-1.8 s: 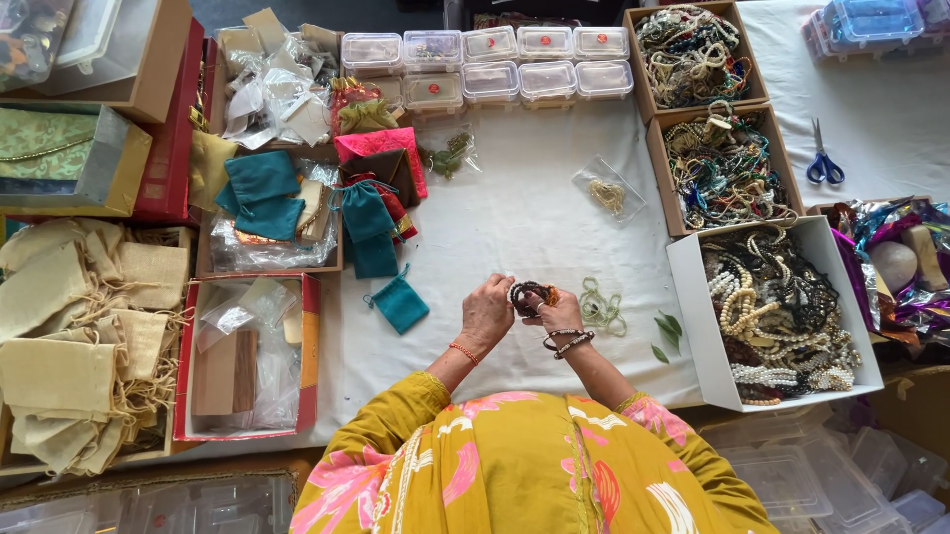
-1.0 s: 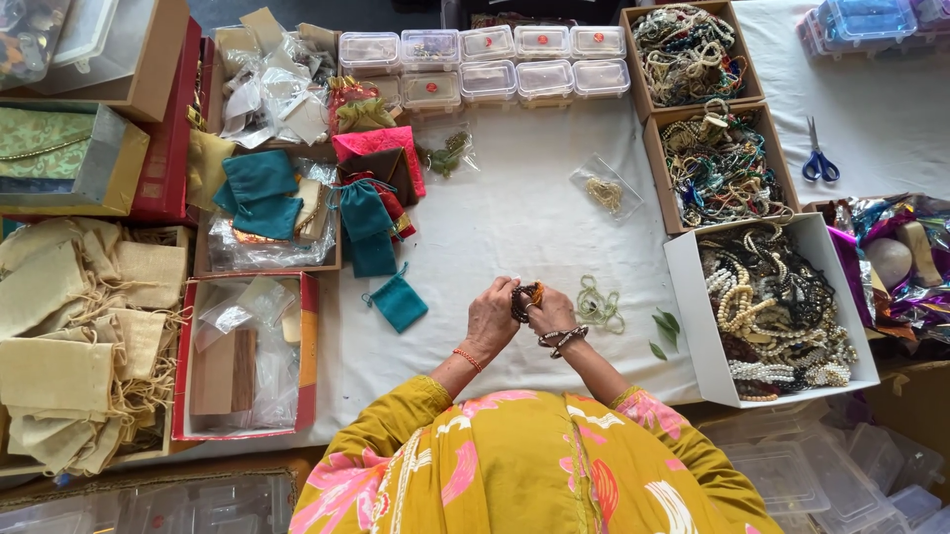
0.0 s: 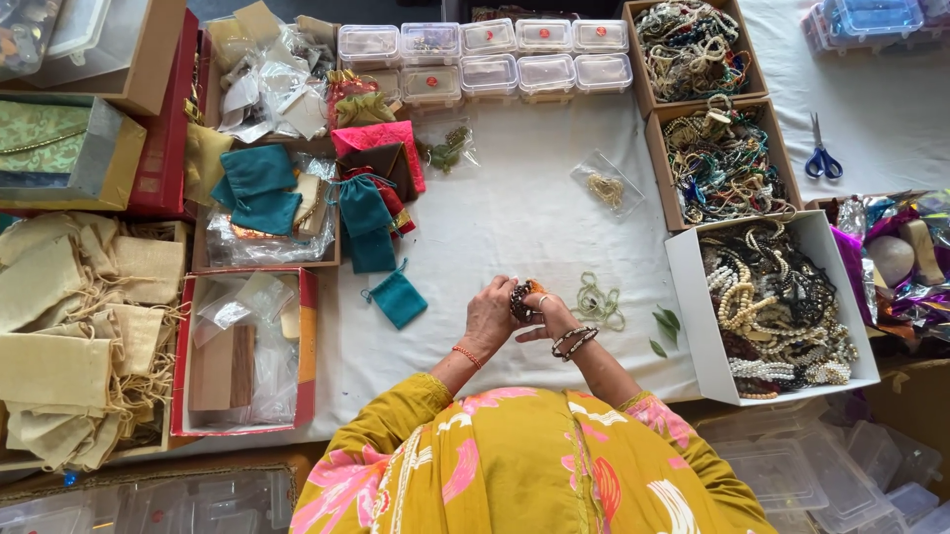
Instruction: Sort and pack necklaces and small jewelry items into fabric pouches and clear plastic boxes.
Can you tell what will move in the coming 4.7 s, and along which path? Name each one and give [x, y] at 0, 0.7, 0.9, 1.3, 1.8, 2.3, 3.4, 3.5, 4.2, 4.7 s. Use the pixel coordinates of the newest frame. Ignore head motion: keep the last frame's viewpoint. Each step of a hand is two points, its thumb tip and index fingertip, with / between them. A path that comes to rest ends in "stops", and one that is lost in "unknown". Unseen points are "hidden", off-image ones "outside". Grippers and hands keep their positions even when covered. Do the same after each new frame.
dark beaded necklace: [524, 300] [531, 293] [532, 290] [532, 282] [521, 294] [525, 297] [534, 290] [531, 289] [526, 294] [522, 298]
left hand: [528, 315]/[517, 281] [510, 305]/[519, 280] [515, 304]/[520, 278] [519, 301]/[523, 277] [512, 292]/[515, 271] [517, 295]/[520, 275] [523, 302]/[526, 275] [520, 301]/[527, 276] [512, 290]/[521, 269] [494, 254]/[502, 238]
right hand: [527, 296]/[517, 295] [520, 294]/[524, 293] [522, 290]/[534, 289] [524, 279]/[544, 266] [523, 285]/[522, 280] [526, 292]/[526, 286] [525, 295]/[526, 291] [526, 295]/[530, 292] [532, 287]/[532, 284] [539, 285]/[531, 282]

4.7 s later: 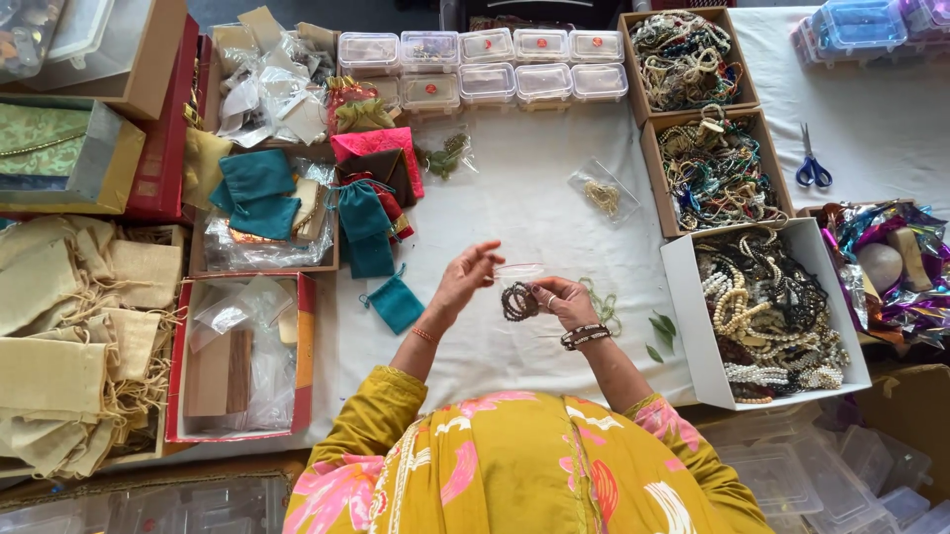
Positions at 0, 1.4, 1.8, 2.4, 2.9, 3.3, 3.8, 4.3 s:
left hand: [491, 258]/[499, 241] [512, 288]/[516, 291] [511, 291]/[512, 281] [510, 296]/[514, 295] [516, 310]/[517, 306] [511, 304]/[515, 299] [503, 290]/[508, 287] [512, 305]/[516, 297]
right hand: [535, 289]/[527, 285] [524, 305]/[525, 299] [528, 299]/[527, 295] [527, 298]/[521, 293] [527, 301]/[522, 296] stops

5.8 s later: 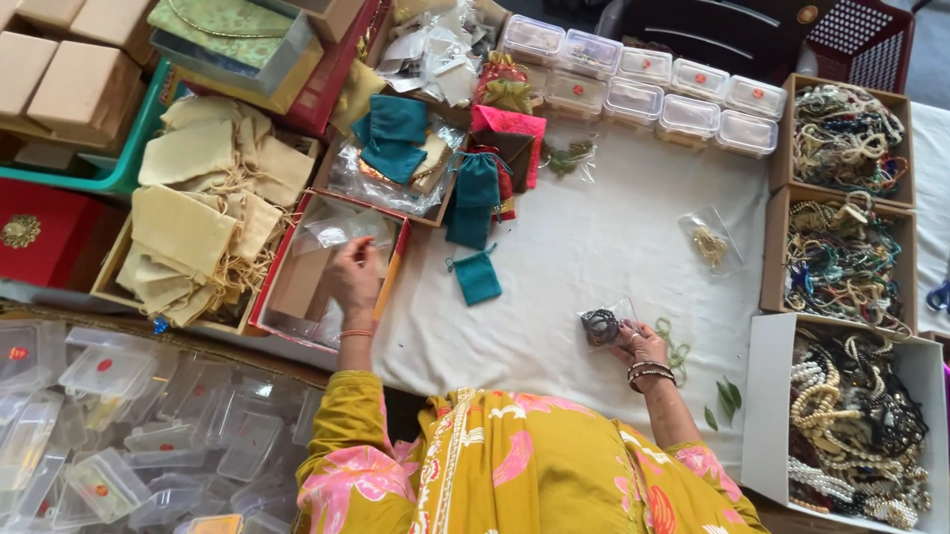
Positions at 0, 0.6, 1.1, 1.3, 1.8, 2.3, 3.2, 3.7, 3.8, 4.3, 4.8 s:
dark beaded necklace: [600, 326] [598, 327] [604, 325] [609, 317] [615, 308] [623, 297] [623, 311] hidden hidden hidden hidden
small clear zip bag: [606, 322] [604, 322] [610, 321] [617, 316] [621, 307] [627, 296] [624, 313] hidden hidden hidden hidden
beige drawstring pouch: [183, 231] [173, 223] [343, 213] [518, 261] [598, 308] [610, 306] [612, 278] [626, 291] [624, 288] [605, 299] [590, 325]
left hand: [370, 245]/[370, 237] [230, 236]/[200, 224] [339, 195]/[335, 206] [513, 248]/[511, 251] [607, 296]/[603, 306] [601, 299]/[610, 297] [609, 302]/[617, 276] [620, 328]/[642, 302] [618, 321]/[637, 294] [586, 304]/[625, 298] [581, 307]/[613, 306]
right hand: [624, 329]/[625, 321] [623, 328]/[621, 321] [628, 323]/[629, 318] [633, 320]/[635, 313] [617, 312]/[614, 301] [630, 309]/[632, 303] [620, 313]/[633, 291] [639, 301]/[666, 275] [628, 305]/[662, 277] [630, 317]/[644, 284] [610, 329]/[607, 315]

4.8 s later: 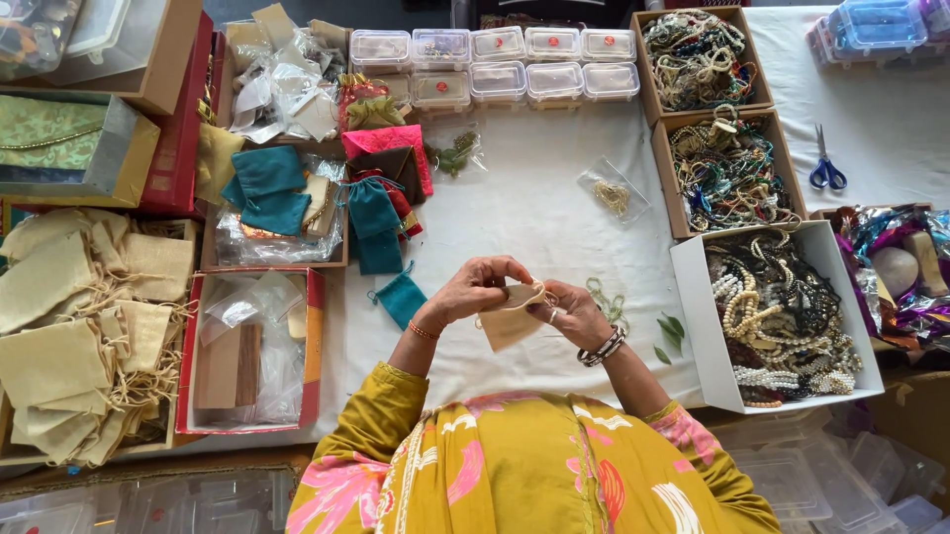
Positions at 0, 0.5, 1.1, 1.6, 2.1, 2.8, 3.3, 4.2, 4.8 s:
beige drawstring pouch: [512, 314] [523, 299] [529, 301] [549, 297] [536, 293] [515, 322] [542, 314] [528, 315] [519, 299]
left hand: [498, 301]/[526, 290] [488, 267]/[501, 252] [517, 295]/[526, 289] [491, 282]/[500, 271] [517, 291]/[526, 290] [486, 296]/[488, 262] [525, 326]/[532, 297] [508, 310]/[523, 306] [499, 288]/[510, 285]
right hand: [532, 311]/[527, 299] [551, 299]/[548, 290] [546, 301]/[539, 289] [558, 292]/[553, 282] [552, 291]/[547, 282] [543, 319]/[548, 313] [557, 292]/[557, 288] [557, 313]/[541, 303] [528, 318]/[528, 294]

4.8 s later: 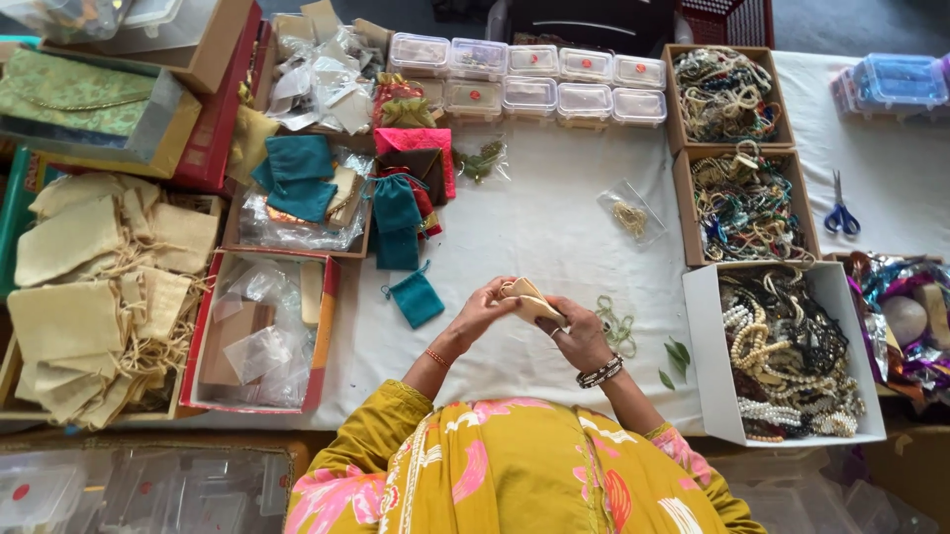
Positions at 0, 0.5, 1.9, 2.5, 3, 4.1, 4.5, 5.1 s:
beige drawstring pouch: [531, 303] [513, 334] [531, 324] [531, 323] [541, 322] [594, 293] [551, 301] [527, 275]
clear plastic box with red sticker: hidden hidden outside outside [478, 282] [523, 286] [509, 300] [520, 293]
left hand: [513, 290]/[523, 288] [495, 337]/[496, 318] outside outside/[90, 514] [462, 289]/[481, 274] [497, 287]/[476, 276] [494, 273]/[494, 262] [504, 284]/[497, 290]
right hand: [538, 322]/[540, 298] [520, 341]/[512, 328] [534, 320]/[527, 320] [536, 320]/[528, 319] [543, 318]/[537, 317] [596, 295]/[594, 290] [556, 308]/[555, 298] [538, 286]/[538, 276]

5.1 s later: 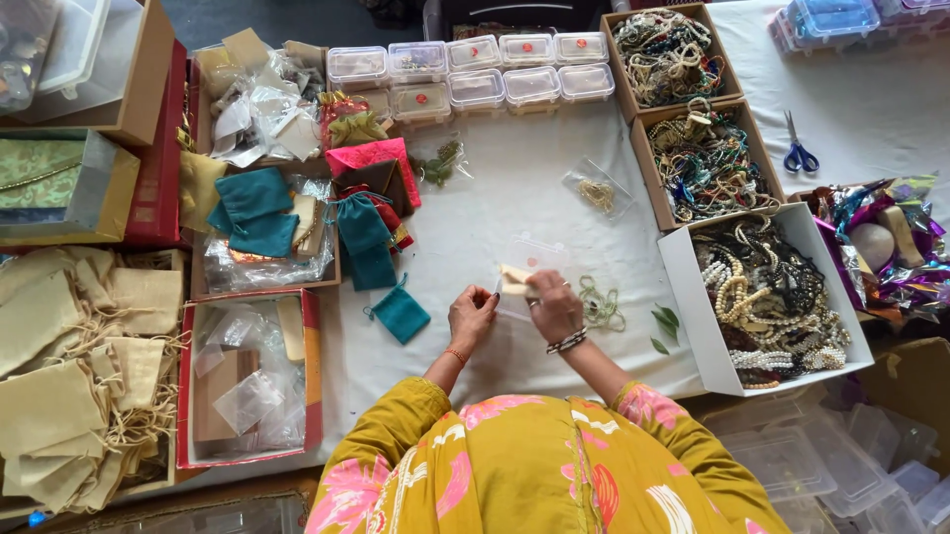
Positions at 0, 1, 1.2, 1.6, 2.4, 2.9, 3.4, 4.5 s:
beige drawstring pouch: [518, 282] [518, 294] [518, 295] stops
left hand: [497, 294]/[491, 301] [506, 314]/[509, 304] [502, 310]/[506, 302] [501, 307]/[499, 303] [503, 305]/[485, 296] [503, 306]/[491, 291] [503, 307]/[491, 292] [491, 288]/[491, 290]
right hand: [531, 290]/[530, 281] [517, 313]/[522, 311] [524, 316]/[526, 313] [524, 318]/[534, 314] [565, 280]/[574, 261] [559, 299]/[559, 286] [544, 310]/[545, 303] [540, 316]/[536, 306]

